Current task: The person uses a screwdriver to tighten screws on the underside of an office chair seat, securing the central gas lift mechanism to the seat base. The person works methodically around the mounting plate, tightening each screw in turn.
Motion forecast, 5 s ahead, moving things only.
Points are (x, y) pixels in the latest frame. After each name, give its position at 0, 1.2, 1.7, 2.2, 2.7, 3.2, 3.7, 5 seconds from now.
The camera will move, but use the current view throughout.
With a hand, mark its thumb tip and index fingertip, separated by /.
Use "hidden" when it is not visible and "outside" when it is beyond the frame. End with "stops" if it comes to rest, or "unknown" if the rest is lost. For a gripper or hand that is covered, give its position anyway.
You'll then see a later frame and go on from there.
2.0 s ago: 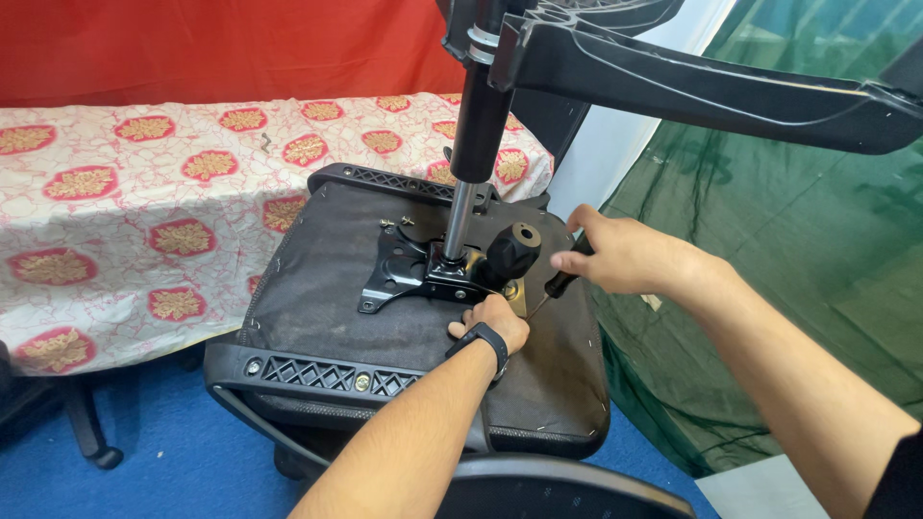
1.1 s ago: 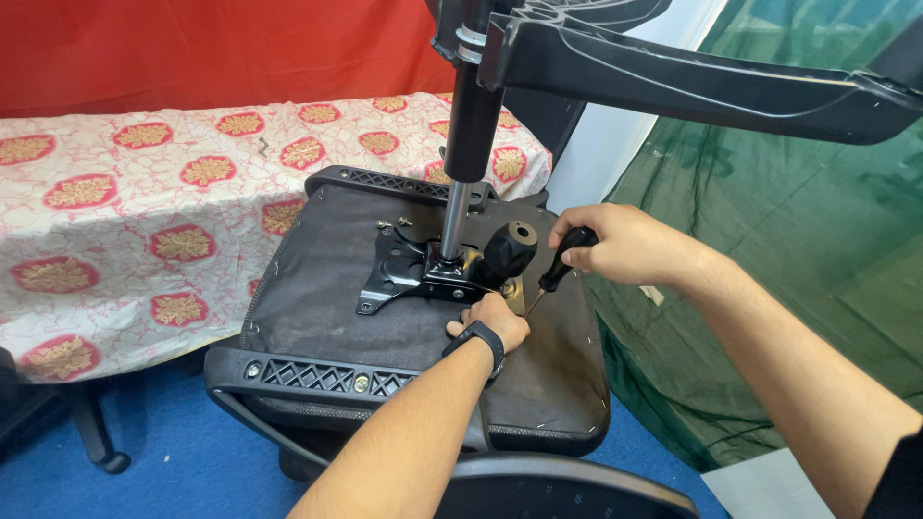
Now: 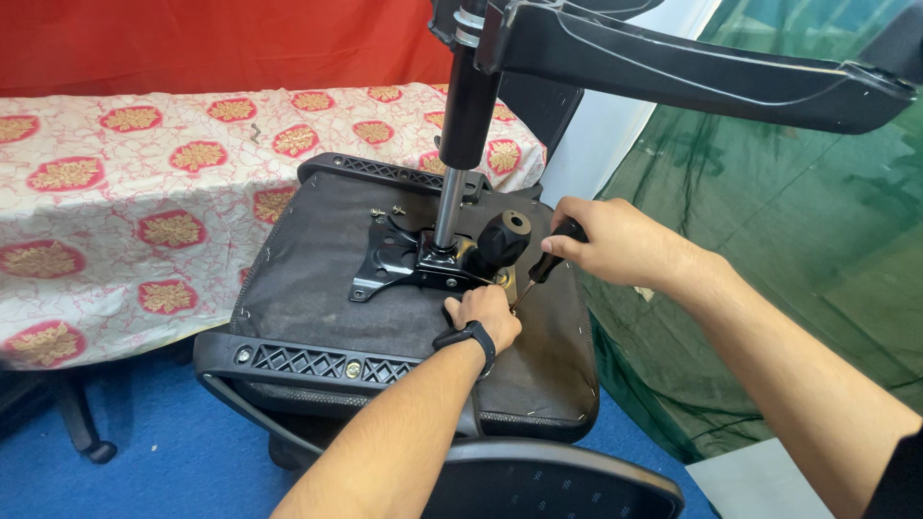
right hand: (550, 245)/(562, 234) (558, 251)/(559, 236) (564, 253)/(586, 244) (566, 242)/(595, 247) (566, 265)/(559, 250) (575, 274)/(557, 260) (559, 262)/(557, 241) (567, 273)/(541, 245)

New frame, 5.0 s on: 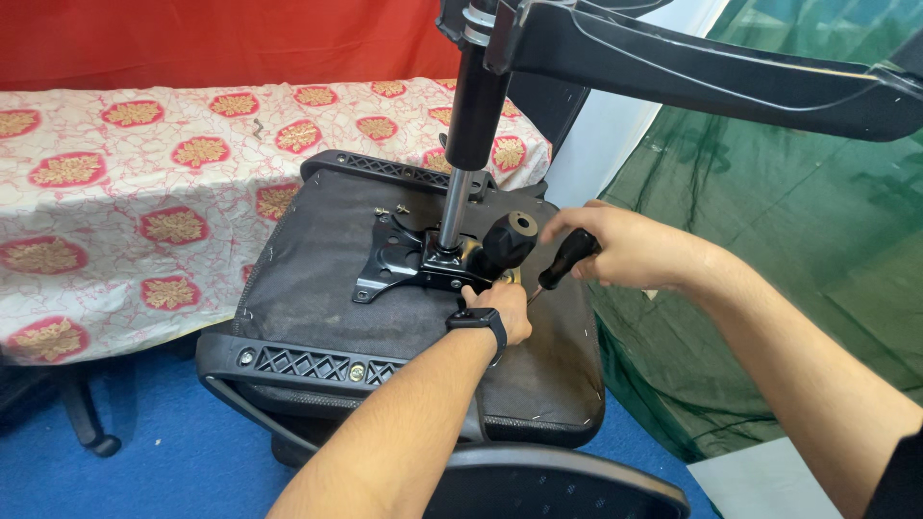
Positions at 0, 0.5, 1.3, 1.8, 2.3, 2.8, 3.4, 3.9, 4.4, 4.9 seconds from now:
right hand: (574, 274)/(548, 245) (539, 273)/(533, 246) (572, 256)/(586, 250) (558, 259)/(577, 252) (566, 270)/(565, 250) (558, 250)/(584, 229) (567, 267)/(558, 229) (552, 265)/(545, 210) (563, 264)/(569, 218) (571, 260)/(574, 234)

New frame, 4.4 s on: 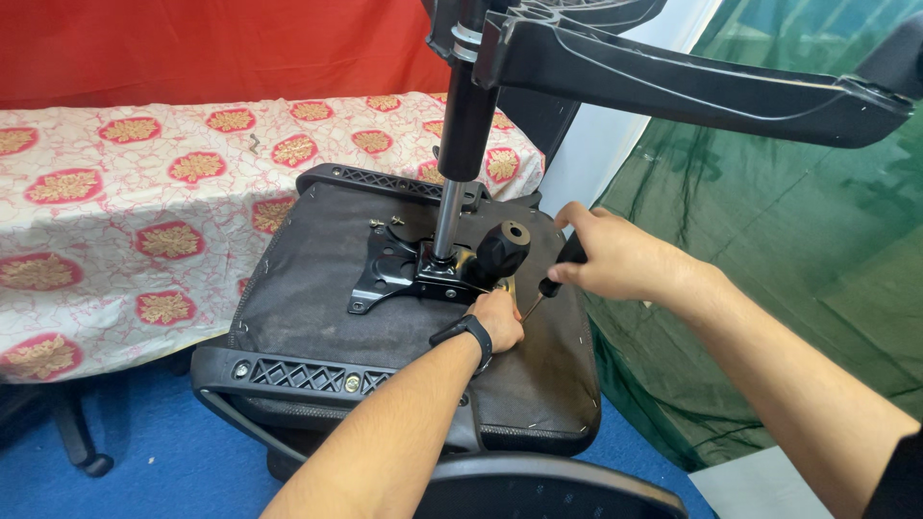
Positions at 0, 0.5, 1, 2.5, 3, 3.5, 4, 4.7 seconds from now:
black-handled screwdriver: (551, 284) (556, 284) (561, 280) (539, 331) (538, 330) (538, 328) (537, 333) (529, 347)
left hand: (518, 336)/(516, 323) (523, 334)/(520, 328) (470, 318)/(462, 309) (345, 306)/(328, 286) (409, 331)/(400, 312) (419, 330)/(409, 324) (429, 329)/(415, 309) (422, 337)/(415, 313)
right hand: (553, 273)/(558, 227) (560, 269)/(563, 243) (592, 274)/(591, 275) (543, 363)/(549, 362) (538, 364)/(545, 344) (539, 371)/(527, 329) (538, 373)/(523, 334) (530, 391)/(524, 343)

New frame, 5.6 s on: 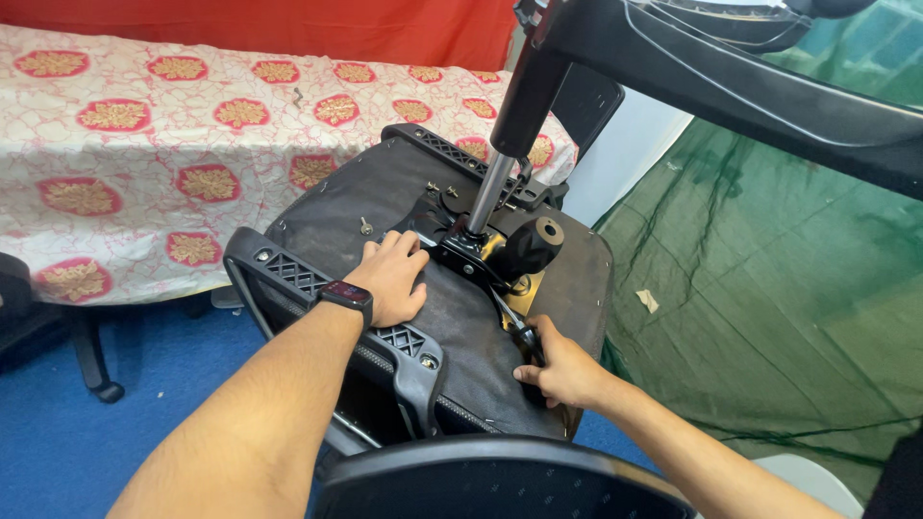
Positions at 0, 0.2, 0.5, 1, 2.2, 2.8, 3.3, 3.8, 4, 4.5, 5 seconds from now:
black-handled screwdriver: (522, 332) (520, 329) (513, 327) (508, 332) (577, 312) (588, 302) (571, 309) (558, 343) (558, 333) (567, 283) (566, 287)
left hand: (421, 290)/(421, 269) (419, 285)/(417, 264) (418, 278)/(415, 255) (416, 272)/(413, 247) (434, 317)/(413, 277) (421, 325)/(415, 281) (404, 310)/(409, 280) (358, 257)/(358, 239) (360, 263)/(350, 229) (431, 328)/(424, 318) (511, 330)/(509, 315)
right hand: (513, 373)/(525, 325) (510, 368)/(523, 323) (501, 365)/(517, 319) (504, 372)/(509, 325) (592, 337)/(582, 308) (599, 322)/(597, 321) (584, 329)/(599, 338) (551, 364)/(546, 365) (562, 354)/(551, 344) (585, 277)/(584, 264) (573, 277)/(584, 260)

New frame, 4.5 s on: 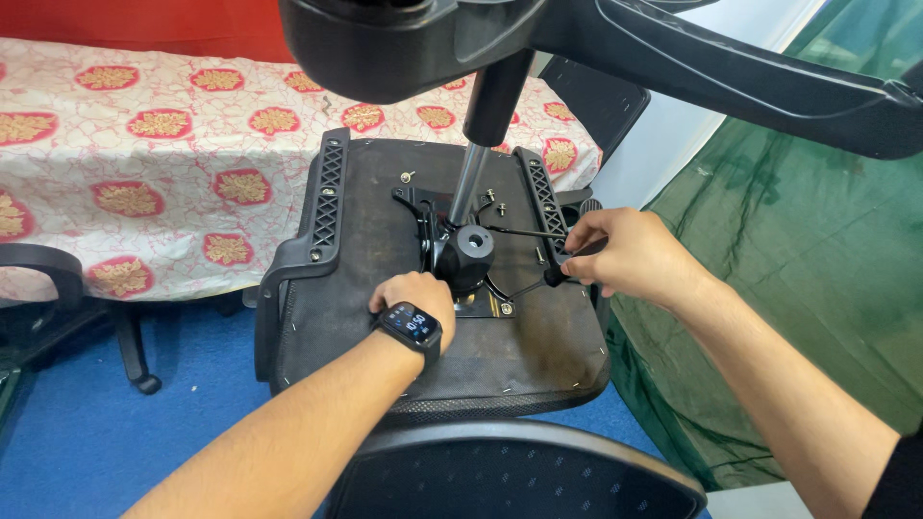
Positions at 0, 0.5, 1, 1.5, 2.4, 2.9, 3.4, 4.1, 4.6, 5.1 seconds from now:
left hand: (427, 317)/(422, 307) (505, 321)/(503, 306) (512, 318)/(509, 307) (509, 319)/(507, 311) (511, 320)/(511, 308) (510, 320)/(509, 309) (506, 321)/(508, 310) (502, 321)/(506, 309) (502, 323)/(505, 311) (511, 323)/(508, 311)
right hand: (572, 267)/(573, 256) (560, 267)/(573, 252) (552, 269)/(565, 257) (530, 244)/(568, 235) (557, 266)/(556, 241) (547, 245)/(568, 238) (532, 241)/(556, 219) (539, 238)/(572, 230) (534, 250)/(564, 238) (543, 242)/(578, 228)

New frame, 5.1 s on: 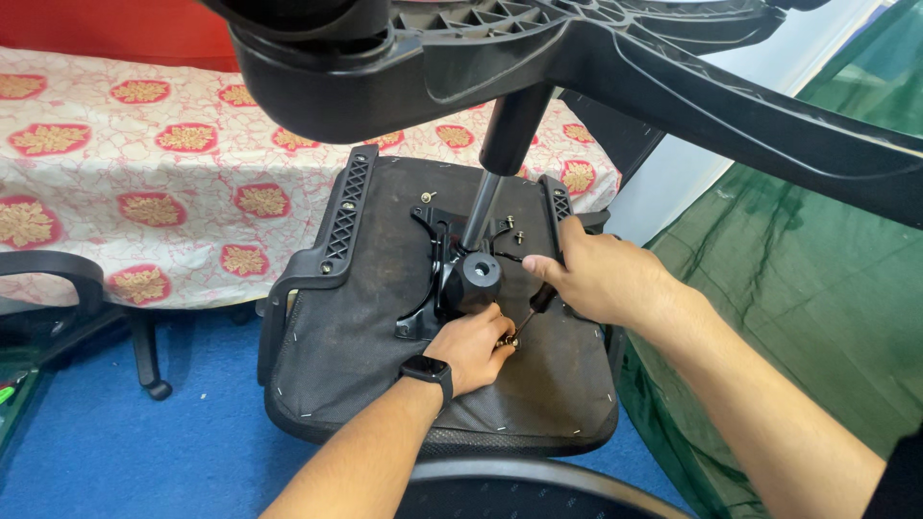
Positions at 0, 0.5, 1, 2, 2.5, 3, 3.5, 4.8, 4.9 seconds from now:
right hand: (545, 268)/(582, 254) (544, 274)/(570, 263) (543, 261)/(574, 249) (550, 290)/(543, 235) (559, 288)/(538, 239) (546, 267)/(567, 216) (566, 271)/(587, 262) (544, 298)/(537, 241) (557, 274)/(590, 259)

